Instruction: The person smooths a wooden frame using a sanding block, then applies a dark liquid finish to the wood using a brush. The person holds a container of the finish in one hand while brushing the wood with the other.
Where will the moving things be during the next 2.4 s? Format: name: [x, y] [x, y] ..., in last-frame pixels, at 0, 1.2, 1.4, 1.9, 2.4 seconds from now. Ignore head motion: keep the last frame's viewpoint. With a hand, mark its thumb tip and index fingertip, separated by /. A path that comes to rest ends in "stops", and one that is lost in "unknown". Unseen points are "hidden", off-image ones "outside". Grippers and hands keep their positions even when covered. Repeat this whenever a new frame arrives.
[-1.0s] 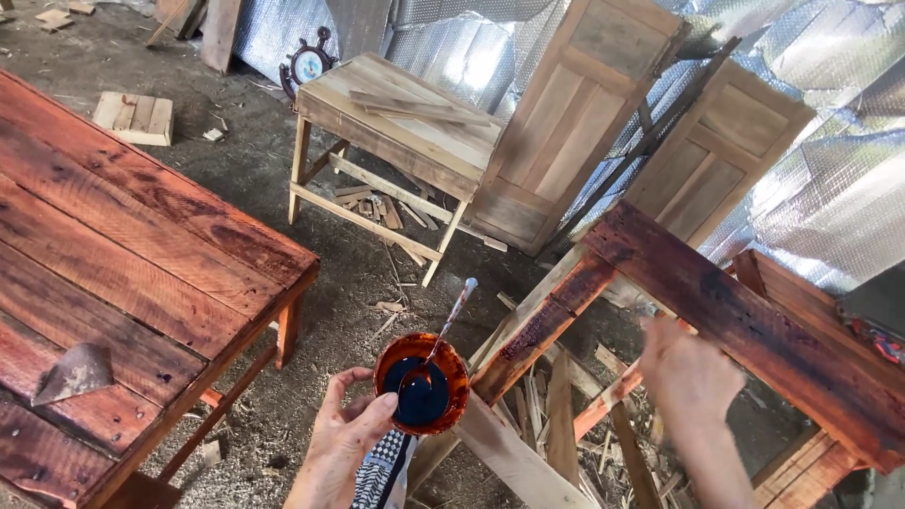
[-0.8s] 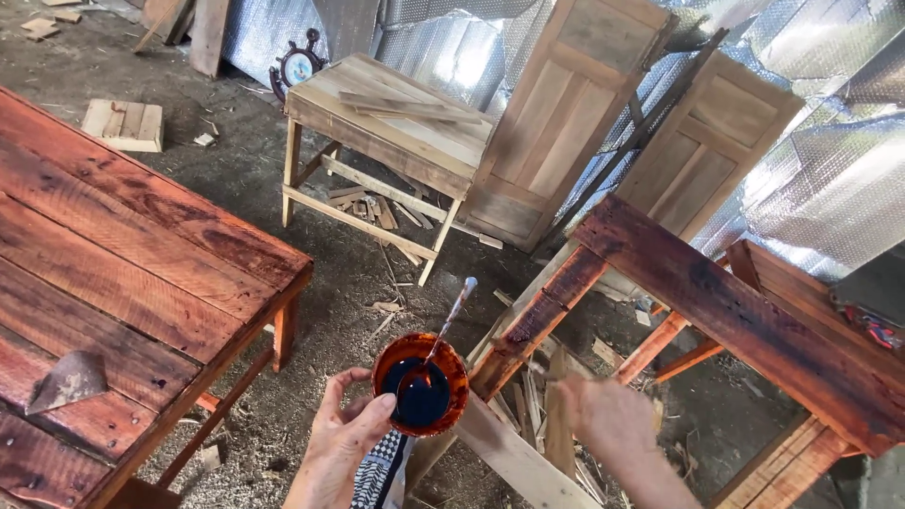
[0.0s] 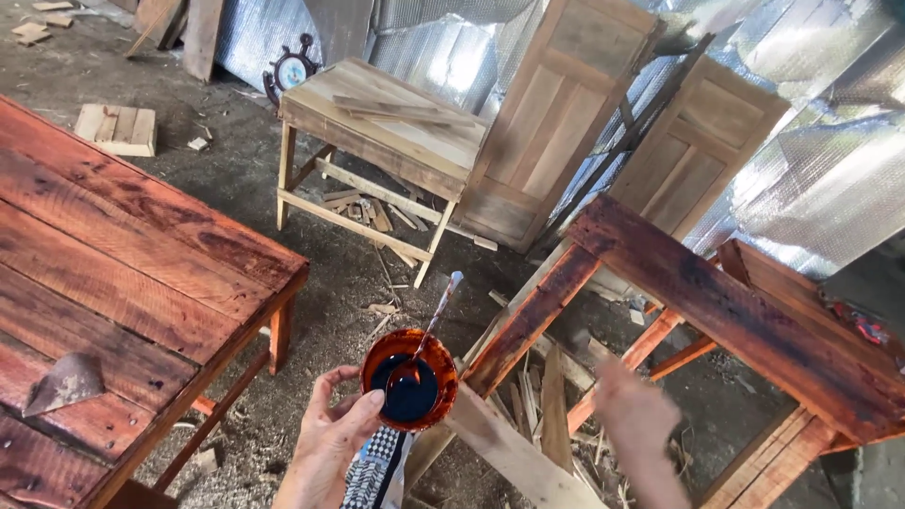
thin stain brush: [587, 348] [597, 316] [595, 330] [599, 297] [592, 296]
right hand: [603, 366]/[602, 384] [614, 331]/[614, 333] [623, 340]/[617, 349] [622, 323]/[619, 342] [615, 325]/[607, 341]

